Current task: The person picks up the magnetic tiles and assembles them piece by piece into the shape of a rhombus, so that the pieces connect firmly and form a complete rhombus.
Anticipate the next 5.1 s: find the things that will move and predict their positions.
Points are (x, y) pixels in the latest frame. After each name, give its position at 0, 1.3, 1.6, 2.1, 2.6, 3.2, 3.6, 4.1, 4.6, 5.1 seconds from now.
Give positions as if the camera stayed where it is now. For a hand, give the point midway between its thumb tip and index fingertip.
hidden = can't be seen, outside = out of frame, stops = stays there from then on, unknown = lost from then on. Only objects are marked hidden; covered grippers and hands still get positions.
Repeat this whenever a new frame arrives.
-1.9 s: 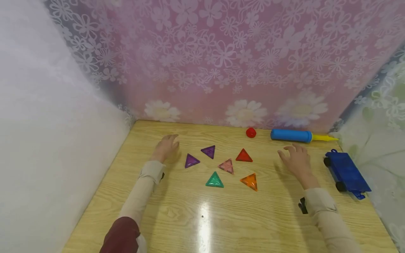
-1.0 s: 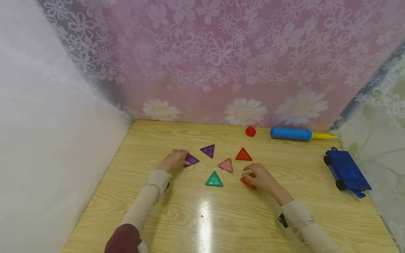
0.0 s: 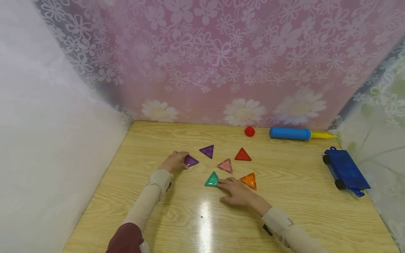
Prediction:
purple triangular magnetic tile: (190, 161) (195, 170) (195, 171) (199, 171) (201, 173) (203, 174) (200, 177) (199, 182) stops
left hand: (193, 160) (198, 170) (199, 172) (205, 171) (206, 174) (207, 176) (206, 179) (203, 182) stops
right hand: (222, 191) (222, 180) (221, 181) (220, 178) (217, 178) (215, 178) (216, 181) stops

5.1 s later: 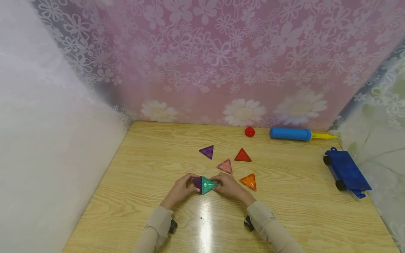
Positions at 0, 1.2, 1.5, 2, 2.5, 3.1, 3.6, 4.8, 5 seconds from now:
purple triangular magnetic tile: (208, 152) (208, 152) (208, 151) (208, 153) (206, 160) (207, 167) (207, 167) (208, 169) (210, 170)
right hand: (215, 184) (214, 162) (211, 164) (213, 167) (211, 174) (213, 182) (215, 171) stops

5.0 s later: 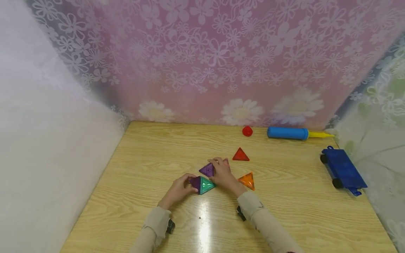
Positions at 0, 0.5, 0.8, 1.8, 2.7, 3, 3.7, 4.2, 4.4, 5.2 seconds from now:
right hand: (213, 169) (215, 171) (216, 171) (215, 173) (212, 176) (210, 178) (209, 178) (211, 176) (212, 176) (232, 175)

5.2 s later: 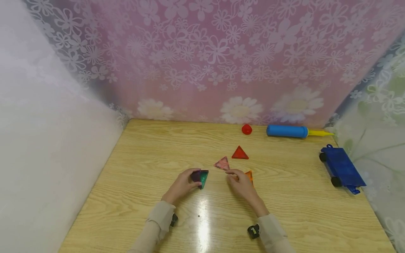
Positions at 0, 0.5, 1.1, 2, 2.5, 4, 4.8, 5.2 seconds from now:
purple triangular magnetic tile: (204, 172) (202, 169) (198, 167) stops
green triangular magnetic tile: (203, 179) (202, 176) (198, 174) stops
orange triangular magnetic tile: (250, 176) (246, 178) (246, 178) (243, 180) (236, 182) (214, 189) stops
right hand: (231, 174) (247, 175) (252, 178) (247, 182) (240, 184) (221, 190) (231, 179) (230, 173)

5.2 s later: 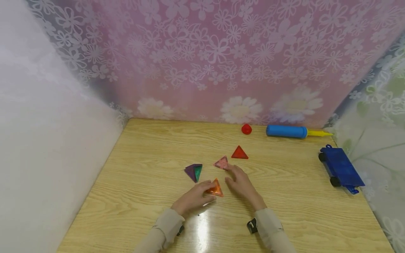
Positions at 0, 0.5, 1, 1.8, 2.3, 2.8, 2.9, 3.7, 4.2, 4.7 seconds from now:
pink triangular magnetic tile: (223, 164) (224, 164) (229, 169) (235, 175) (236, 176) (234, 175) (235, 175) (235, 175) (233, 178) (231, 180)
left hand: (221, 190) (220, 191) (221, 191) (221, 187) (222, 183) (223, 179) stops
right hand: (230, 172) (231, 173) (237, 177) (243, 184) (244, 178) (238, 171) (239, 171) (239, 173) (240, 175) (237, 178)

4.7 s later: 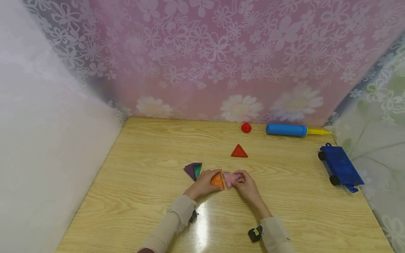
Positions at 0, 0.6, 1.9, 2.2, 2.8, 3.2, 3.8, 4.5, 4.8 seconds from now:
right hand: (237, 177) (235, 178) (235, 181) (235, 181) (235, 181) (238, 174) (241, 161) stops

